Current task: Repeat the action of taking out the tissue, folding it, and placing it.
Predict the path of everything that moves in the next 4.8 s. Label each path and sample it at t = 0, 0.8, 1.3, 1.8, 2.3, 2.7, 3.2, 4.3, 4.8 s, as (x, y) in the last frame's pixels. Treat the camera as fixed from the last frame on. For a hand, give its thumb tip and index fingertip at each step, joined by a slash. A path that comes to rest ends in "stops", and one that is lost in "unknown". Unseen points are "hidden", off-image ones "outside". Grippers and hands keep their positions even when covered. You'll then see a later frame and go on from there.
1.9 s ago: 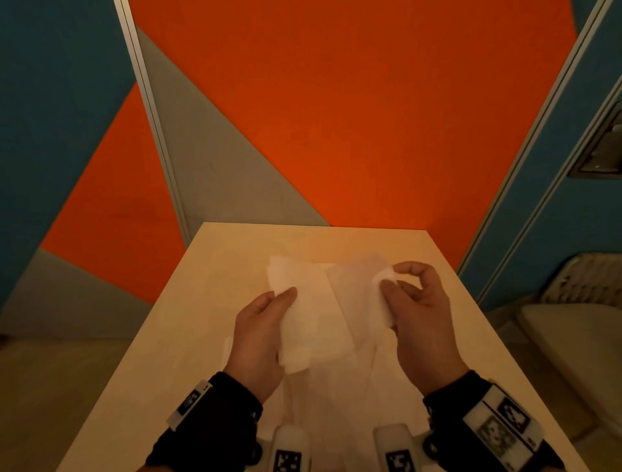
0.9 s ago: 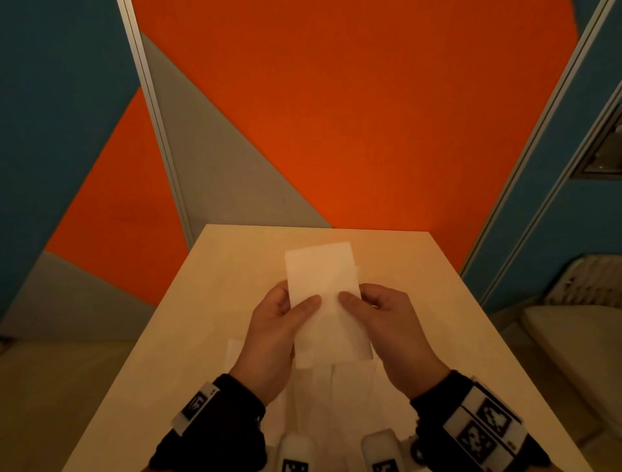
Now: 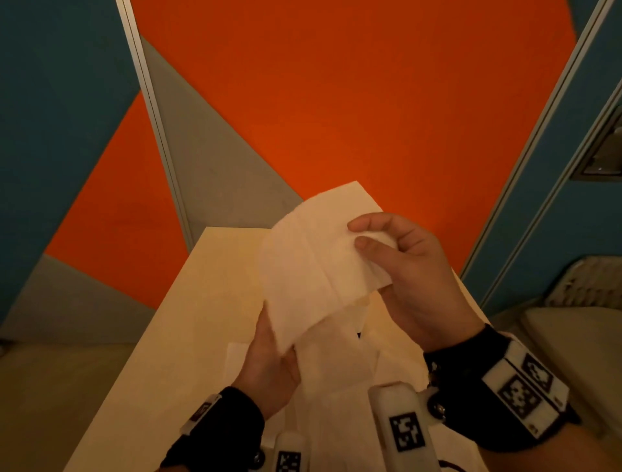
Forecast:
white paper tissue: (323, 263) (343, 311) (337, 313) (320, 294) (344, 308) (351, 375) (257, 393) stops
left hand: (286, 294)/(321, 308) (312, 299)/(323, 289) (316, 295)/(312, 261) (312, 292)/(265, 240) (231, 267)/(292, 250) (349, 366)/(370, 338) (255, 386)/(264, 361) (289, 409)/(279, 351) (289, 406)/(279, 352)
right hand: (356, 241)/(352, 233) (380, 299)/(375, 293) (355, 298)/(373, 251) (345, 302)/(359, 275) (380, 280)/(377, 273) (341, 313)/(341, 311) (376, 399)/(382, 370) (388, 437)/(381, 387) (395, 442)/(399, 453)

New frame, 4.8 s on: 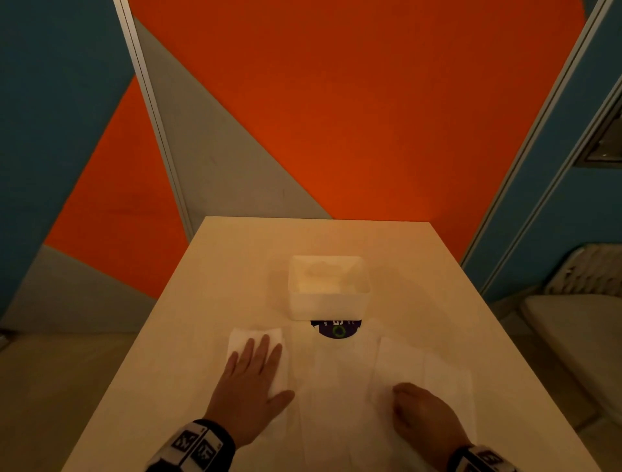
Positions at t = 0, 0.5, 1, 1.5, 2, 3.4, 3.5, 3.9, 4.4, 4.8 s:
white paper tissue: (420, 387) (411, 391) (341, 319) (335, 308) (354, 330) (256, 366) (255, 378) (255, 378) (255, 378) (260, 382)
left hand: (291, 391)/(280, 339) (302, 376)/(286, 335) (364, 341)/(352, 285) (305, 293)/(323, 283) (308, 303)/(325, 297) (265, 361)/(270, 331) (260, 381)/(264, 348) (264, 382)/(261, 345) (262, 375)/(258, 338) (303, 389)/(294, 345)
right hand: (396, 425)/(400, 436) (404, 374)/(413, 382) (341, 295)/(342, 302) (377, 280)/(376, 272) (389, 301)/(376, 292) (388, 350)/(391, 339) (385, 377)/(385, 354) (371, 400)/(372, 356) (357, 373)/(360, 348) (363, 376)/(363, 353)

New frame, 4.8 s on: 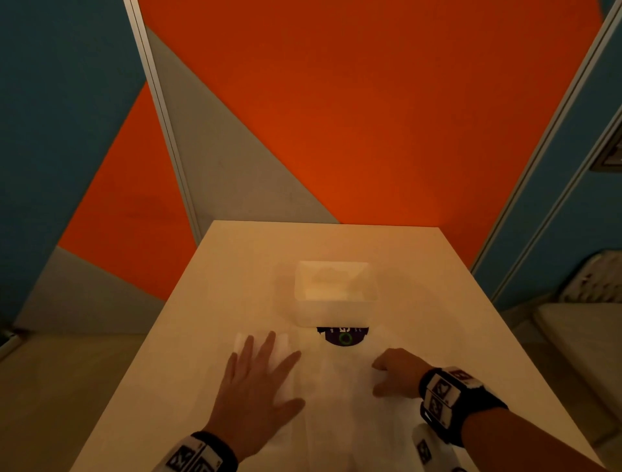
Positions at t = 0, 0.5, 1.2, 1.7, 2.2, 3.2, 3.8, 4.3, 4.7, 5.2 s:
white paper tissue: (377, 401) (379, 352) (353, 321) (348, 341) (350, 339) (271, 371) (259, 392) (272, 414) stops
white paper tissue: hidden hidden hidden hidden hidden (406, 404) (406, 404) (406, 404) (414, 394) (418, 360)
left hand: (309, 399)/(300, 353) (313, 358)/(297, 318) (320, 326)/(335, 316) (297, 295)/(331, 301) (325, 321)/(319, 268) (277, 371)/(285, 334) (264, 393)/(271, 360) (270, 386)/(268, 337) (284, 402)/(286, 350) (297, 394)/(293, 349)
right hand: (370, 385)/(370, 362) (381, 315)/(374, 314) (384, 291)/(367, 279) (379, 333)/(367, 331) (375, 314)/(364, 291) (394, 336)/(397, 329) (419, 399)/(425, 352) (420, 399)/(428, 351) (413, 376)/(419, 347) (407, 328)/(415, 335)

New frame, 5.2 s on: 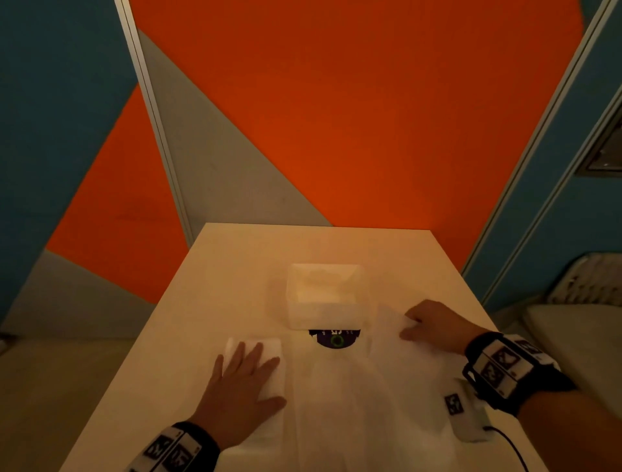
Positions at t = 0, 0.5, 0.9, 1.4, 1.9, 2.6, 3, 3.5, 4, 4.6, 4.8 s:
white paper tissue: (408, 362) (348, 306) (342, 320) (340, 332) (340, 341) (327, 368) (255, 380) (246, 394) (252, 390) stops
white paper tissue: hidden hidden hidden hidden hidden hidden (376, 405) (376, 405) (376, 405) (388, 390) (382, 363)
left hand: (287, 397)/(284, 352) (287, 317)/(328, 331) (313, 328)/(327, 318) (327, 325)/(335, 311) (316, 323)/(329, 311) (342, 353)/(344, 343) (267, 355)/(269, 353) (252, 368)/(239, 350) (251, 365)/(226, 318) (291, 393)/(273, 368) (297, 392)/(275, 341)
right hand: (397, 330)/(405, 337) (372, 271)/(358, 267) (378, 288)/(364, 272) (373, 325)/(364, 325) (374, 322)/(360, 326) (337, 320)/(314, 287) (364, 341)/(368, 324) (381, 391)/(380, 343) (382, 393)/(376, 348) (383, 362)/(391, 355) (377, 334)/(383, 337)

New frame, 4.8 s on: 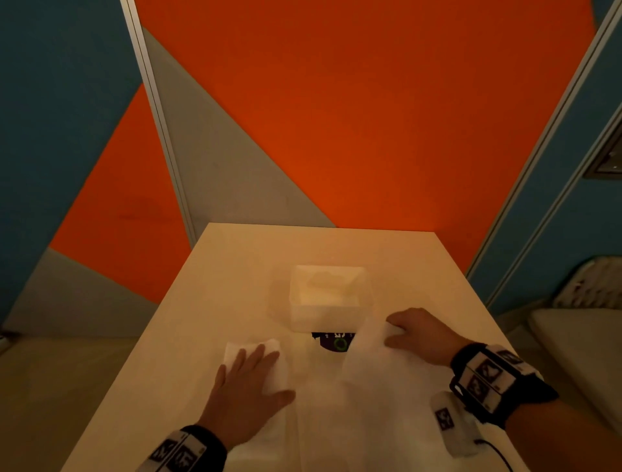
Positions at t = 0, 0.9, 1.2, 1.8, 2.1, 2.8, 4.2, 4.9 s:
white paper tissue: (387, 368) (345, 317) (342, 337) (347, 339) (346, 345) (320, 386) (255, 405) (255, 405)
white paper tissue: hidden hidden hidden hidden hidden (383, 439) (362, 400) (361, 320)
left hand: (301, 398)/(278, 344) (320, 324)/(332, 319) (315, 317)/(326, 309) (285, 288)/(332, 306) (321, 335)/(329, 317) (315, 384)/(331, 352) (292, 402)/(275, 377) (301, 326)/(294, 320)
right hand: (382, 339)/(387, 342) (381, 289)/(366, 274) (375, 315)/(364, 305) (386, 332)/(379, 331) (382, 333)/(378, 333) (336, 324)/(321, 319) (359, 376)/(360, 371) (362, 272)/(355, 281)

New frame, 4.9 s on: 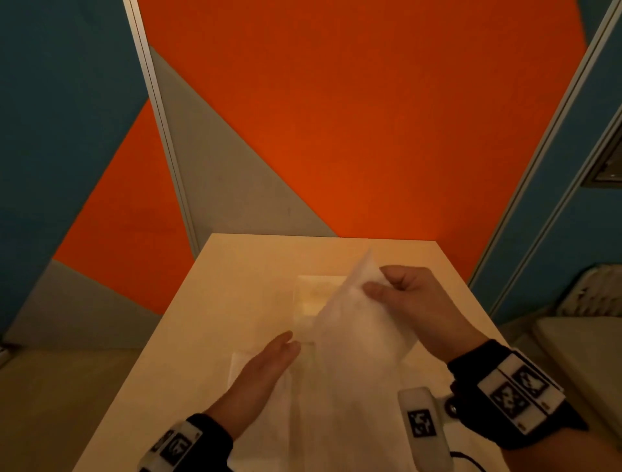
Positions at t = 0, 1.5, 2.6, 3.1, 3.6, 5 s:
white paper tissue: (364, 331) (352, 340) (343, 399) (260, 392) (257, 407) (270, 424)
white paper tissue: hidden hidden hidden (376, 422) (376, 422) (353, 312)
left hand: (305, 337)/(298, 331) (328, 319)/(335, 302) (354, 384)/(355, 371) (269, 372)/(267, 374) (263, 385)/(239, 338) (318, 338)/(338, 345)
right hand: (365, 283)/(358, 291) (385, 321)/(376, 324) (356, 343)/(344, 352) (392, 370)/(386, 362) (394, 413)/(383, 360) (372, 280)/(361, 275)

